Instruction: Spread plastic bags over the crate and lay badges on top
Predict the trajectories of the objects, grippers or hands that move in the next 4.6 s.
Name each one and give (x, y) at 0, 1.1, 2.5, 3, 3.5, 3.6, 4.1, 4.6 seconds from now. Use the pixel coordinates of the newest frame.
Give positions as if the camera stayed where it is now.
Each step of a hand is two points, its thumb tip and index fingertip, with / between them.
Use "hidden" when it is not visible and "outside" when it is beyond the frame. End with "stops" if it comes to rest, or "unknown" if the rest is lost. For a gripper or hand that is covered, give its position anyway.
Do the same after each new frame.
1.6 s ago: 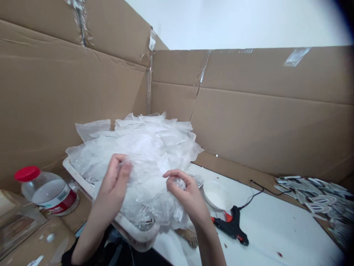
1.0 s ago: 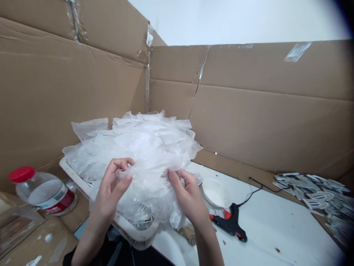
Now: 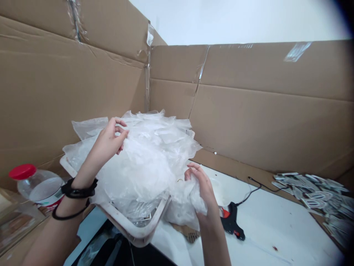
translucent plastic bag: (189, 195) (159, 177) (175, 143) hidden hidden hidden hidden hidden
translucent plastic bag: hidden hidden hidden hidden (178, 190) (174, 184) (160, 171) (165, 183)
left hand: (130, 130)/(126, 126) (141, 154)/(143, 156) (158, 187)/(155, 167) (151, 197)/(153, 180) (177, 207)/(174, 174) (167, 191)/(173, 178) (141, 161)/(144, 167) (158, 166)/(153, 174)
right hand: (191, 167)/(187, 167) (181, 166)/(174, 161) (191, 144)/(194, 145) (166, 160)/(168, 151) (197, 155)/(192, 154) (192, 158)/(184, 154) (177, 168)/(180, 153) (177, 167)/(176, 174)

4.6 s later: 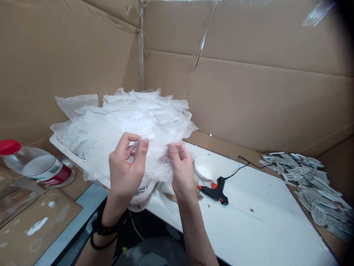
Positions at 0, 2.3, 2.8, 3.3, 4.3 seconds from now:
translucent plastic bag: hidden hidden (125, 167) (131, 155) (149, 157)
right hand: (169, 142)/(168, 150) (153, 95)/(139, 85) (129, 161)/(137, 162) (136, 143)/(145, 151) (155, 134)/(159, 141)

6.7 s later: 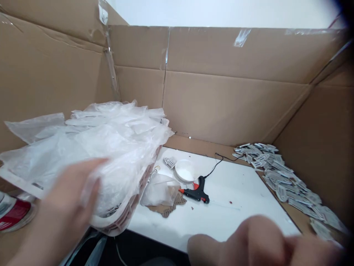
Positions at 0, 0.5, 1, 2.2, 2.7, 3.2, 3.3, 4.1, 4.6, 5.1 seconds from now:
translucent plastic bag: (160, 191) (165, 189) (183, 181) (122, 179) (119, 178) (111, 174) (105, 175) (129, 125) hidden hidden
translucent plastic bag: hidden hidden hidden hidden hidden hidden hidden (165, 165) (139, 167) (135, 177)
left hand: (119, 191)/(131, 176) (159, 200)/(158, 179) (162, 199)/(159, 176) (110, 167)/(114, 171) (107, 159)/(92, 164) (72, 152)/(62, 146) (62, 149)/(46, 143) (128, 112)/(133, 111) (129, 149)/(129, 150) (118, 161)/(128, 146)

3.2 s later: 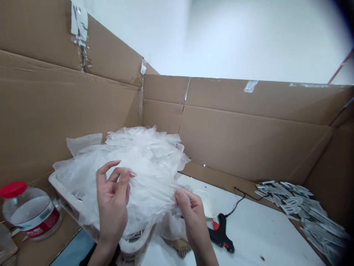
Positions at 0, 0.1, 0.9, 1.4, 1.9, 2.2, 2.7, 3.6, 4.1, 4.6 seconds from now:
translucent plastic bag: (152, 194) (148, 193) (158, 150) hidden hidden hidden hidden hidden hidden hidden
translucent plastic bag: hidden hidden (191, 193) (172, 190) (169, 200) (170, 201) (167, 193) (134, 131) hidden hidden
translucent plastic bag: (173, 228) (173, 228) (173, 228) (173, 228) (173, 228) (173, 228) (173, 228) (177, 223) (194, 212) (208, 209)
left hand: (129, 170)/(120, 164) (125, 167)/(115, 161) (159, 139)/(161, 138) (166, 173)/(165, 174) (157, 183)/(162, 169) (152, 183)/(157, 179) (151, 187)/(152, 169) (133, 125)/(128, 119) (169, 254)/(196, 222) (171, 190)/(201, 192)
right hand: (175, 189)/(172, 208) (172, 191)/(172, 209) (197, 186)/(193, 178) (187, 182)/(179, 179) (188, 179)/(181, 190) (193, 180)/(186, 188) (189, 179)/(184, 186) (177, 225)/(177, 209) (196, 215)/(192, 210) (207, 222)/(207, 217)

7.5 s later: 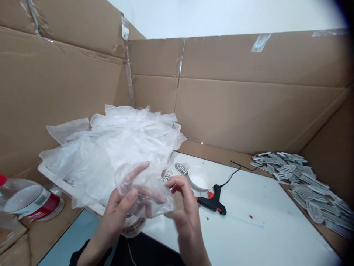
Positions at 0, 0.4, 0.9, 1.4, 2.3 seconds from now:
translucent plastic bag: (145, 191) (166, 202) (164, 205) (159, 206) (114, 161)
left hand: (138, 186)/(146, 165) (136, 182)/(140, 193) (148, 180)/(145, 193) (125, 177)/(125, 180) (106, 165)/(92, 143)
right hand: (172, 198)/(170, 184) (198, 178)/(194, 196) (189, 173)/(187, 191) (190, 182)/(185, 188) (124, 157)/(126, 139)

